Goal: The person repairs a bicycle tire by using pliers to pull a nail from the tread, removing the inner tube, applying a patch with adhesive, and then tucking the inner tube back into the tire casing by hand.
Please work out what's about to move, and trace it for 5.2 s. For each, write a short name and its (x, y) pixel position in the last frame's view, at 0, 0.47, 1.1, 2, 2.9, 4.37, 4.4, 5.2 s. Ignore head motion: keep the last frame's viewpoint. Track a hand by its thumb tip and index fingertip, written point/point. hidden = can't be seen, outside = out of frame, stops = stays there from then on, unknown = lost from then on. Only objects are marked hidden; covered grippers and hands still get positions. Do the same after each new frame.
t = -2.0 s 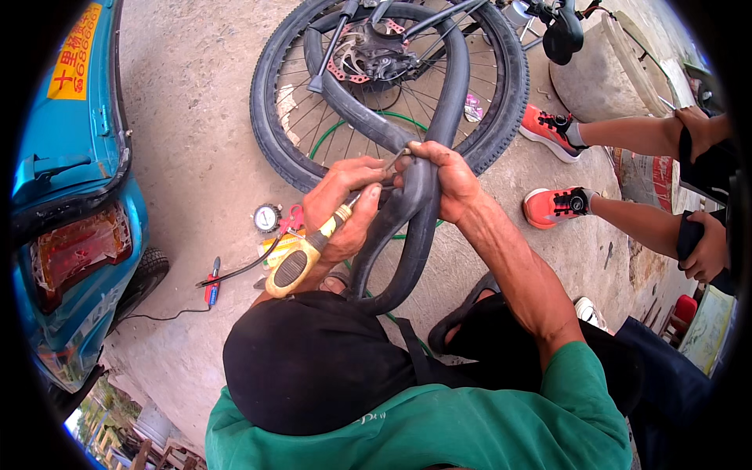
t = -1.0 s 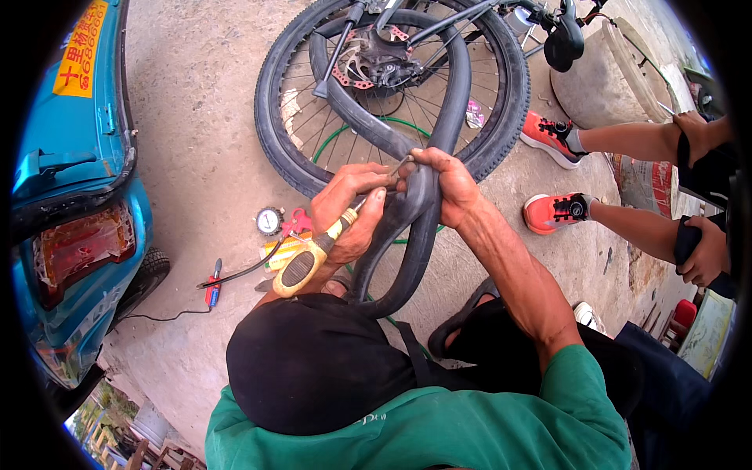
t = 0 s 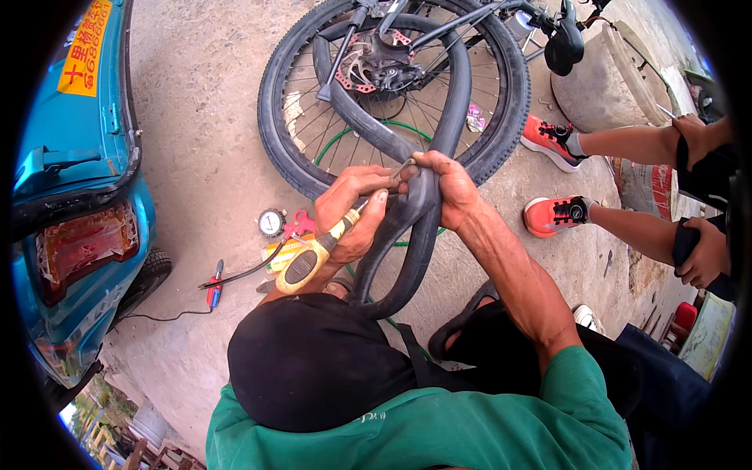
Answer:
yellow-handled screwdriver: (322, 247) (321, 247) (321, 248) (320, 245) hidden (365, 168) stops
black rubber inner tube: (418, 184) (418, 184) (418, 184) (420, 184) (417, 165) (416, 219) (416, 216) (390, 162)
left hand: (376, 193)/(384, 181) (377, 193)/(384, 181) (374, 192)/(383, 182) (375, 192)/(384, 182) (338, 240)/(343, 237) (221, 208)/(231, 201) (219, 205)/(230, 197) (233, 155)/(223, 145)
right hand: (416, 152)/(409, 162) (417, 152)/(409, 162) (415, 152)/(412, 162) (415, 153)/(410, 162) (406, 143)/(394, 152) (490, 109)/(484, 109) (495, 105)/(489, 106) (506, 88)/(520, 89)

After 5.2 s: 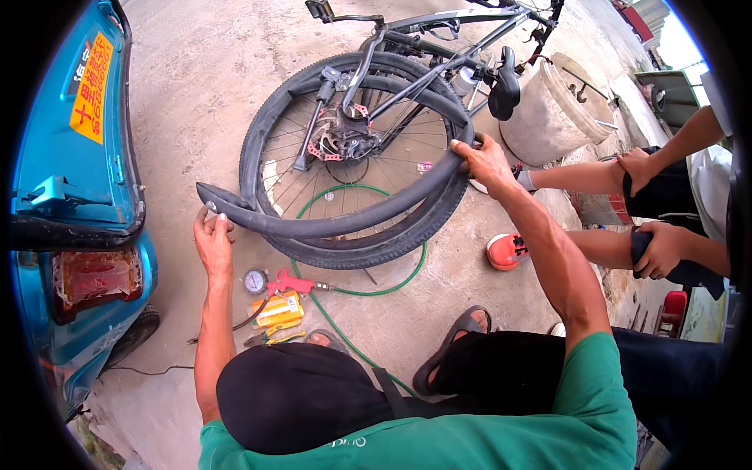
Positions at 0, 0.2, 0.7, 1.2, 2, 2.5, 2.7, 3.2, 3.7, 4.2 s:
black rubber inner tube: (358, 220) (370, 251) (372, 241) (357, 201) (366, 223) (364, 228) (365, 226) (361, 201) (367, 201) (380, 216)
bicycle rear wheel with knobby tire: (353, 150) (353, 150) (353, 150) (352, 150) (358, 163) (355, 161) (355, 161) (352, 160) (355, 162) (366, 162)
left hand: (221, 216)/(211, 206) (276, 231)/(269, 215) (335, 263)/(329, 240) (311, 213)/(307, 202) (312, 230)/(311, 222) (324, 250)/(319, 233) (327, 251)/(319, 230) (298, 212)/(298, 201) (296, 212)/(293, 203) (298, 220)/(295, 211)
right hand: (454, 143)/(468, 140) (462, 143)/(478, 133) (468, 155)/(476, 140) (404, 237)/(398, 220) (396, 294)/(396, 292) (401, 260)/(396, 270) (402, 258)/(397, 269) (403, 255)/(397, 268) (398, 258)/(393, 272) (393, 274)/(389, 276)

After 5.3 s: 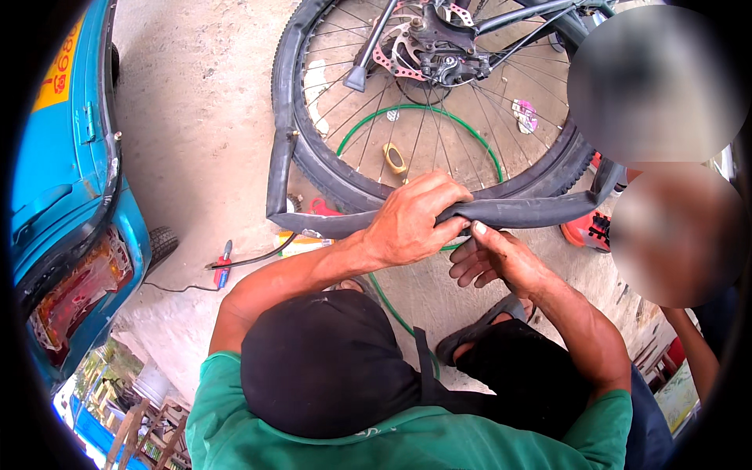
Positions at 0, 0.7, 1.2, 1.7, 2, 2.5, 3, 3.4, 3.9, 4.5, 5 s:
black rubber inner tube: (476, 213) (435, 224) (424, 153) (427, 160) (421, 160) (420, 170) (430, 187) (437, 203) (441, 219) (440, 220) (442, 226)
bicycle rear wheel with knobby tire: (432, 80) (432, 80) (432, 80) (439, 80) (437, 80) (437, 80) (439, 82) (439, 96) (442, 108) (443, 102) (439, 109)
left hand: (455, 222)/(466, 201) (252, 111)/(248, 101) (288, 148)/(282, 137) (359, 169)/(349, 133) (343, 166)/(334, 142) (347, 173)/(340, 168) (392, 204)/(389, 180) (405, 245)/(406, 197) (414, 254)/(423, 208) (405, 252)/(408, 223) (408, 262)/(408, 232)
right hand: (477, 218)/(457, 261) (504, 213)/(493, 239) (604, 81)/(584, 66) (467, 196)/(466, 151) (456, 222)/(459, 184) (452, 242)/(449, 205) (451, 236)/(452, 209) (465, 250)/(461, 219) (474, 241)/(469, 215) (473, 237)/(475, 230) (469, 266)/(475, 235)

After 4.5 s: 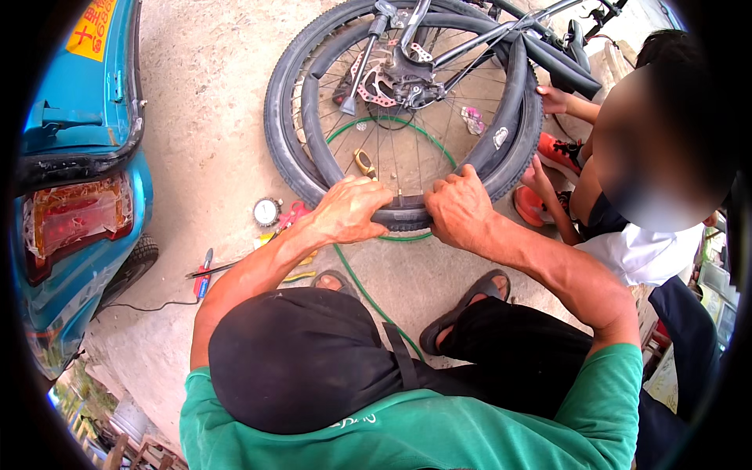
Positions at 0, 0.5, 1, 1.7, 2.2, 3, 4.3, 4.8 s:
black rubber inner tube: (409, 202) (410, 205) (421, 204) (424, 211) (477, 177) (477, 174) (479, 179) (428, 215)
bicycle rear wheel with knobby tire: (403, 103) (401, 110) (404, 118) (402, 127) (411, 111) (408, 102) (402, 104) (408, 119)
left hand: (380, 234)/(381, 207) (384, 244)/(382, 217) (398, 251)/(397, 232) (403, 252)/(404, 233) (407, 215)/(407, 202) (398, 214)/(400, 201) (405, 218)/(415, 200) (413, 221)/(422, 204)
right hand: (440, 215)/(440, 209) (440, 237)/(440, 209) (442, 242)/(441, 219) (428, 250)/(433, 230) (421, 235)/(425, 230) (413, 225)/(414, 217) (427, 227)/(429, 222) (438, 235)/(443, 229)

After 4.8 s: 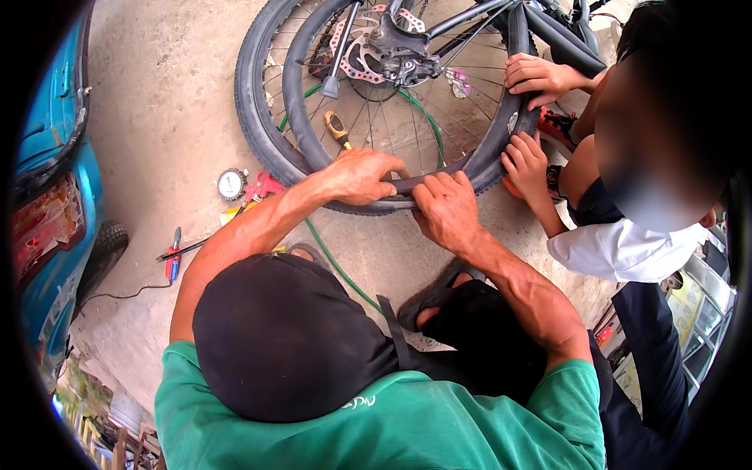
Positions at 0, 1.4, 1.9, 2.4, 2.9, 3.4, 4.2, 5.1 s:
black rubber inner tube: (407, 184) (424, 184) (421, 183) (423, 184) (466, 183) (466, 183) (441, 180) (443, 180)
left hand: (390, 190)/(400, 172) (398, 194)/(408, 176) (397, 194)/(406, 176) (395, 196)/(405, 178) (440, 166)/(474, 85) unknown
right hand: (417, 206)/(423, 200) (426, 201)/(421, 218) (427, 197)/(419, 211) (422, 199)/(415, 214) (417, 196)/(404, 213) (406, 188)/(396, 201) (417, 193)/(405, 211) (425, 194)/(406, 210)

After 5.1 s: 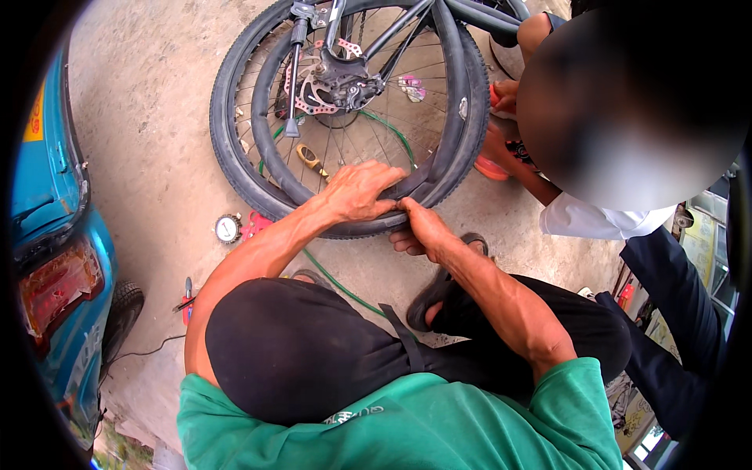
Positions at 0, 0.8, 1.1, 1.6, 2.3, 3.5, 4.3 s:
black rubber inner tube: (411, 182) (435, 172) (439, 164) (409, 179) (405, 184) (403, 180) (400, 188)
bicycle rear wheel with knobby tire: (348, 103) (345, 104) (344, 105) (345, 106) (351, 117) (352, 122) (350, 109)
left hand: (392, 203)/(401, 176) (437, 151)/(432, 151) (441, 144)/(436, 144) (415, 156)/(415, 152) (388, 206)/(383, 190) (386, 208)/(384, 192) (388, 187)/(384, 185)
right hand: (400, 199)/(388, 219) (405, 198)/(397, 221) (406, 197)/(400, 222) (406, 197)/(402, 213) (408, 206)/(411, 217) (406, 213)/(403, 213) (399, 210)/(398, 222)

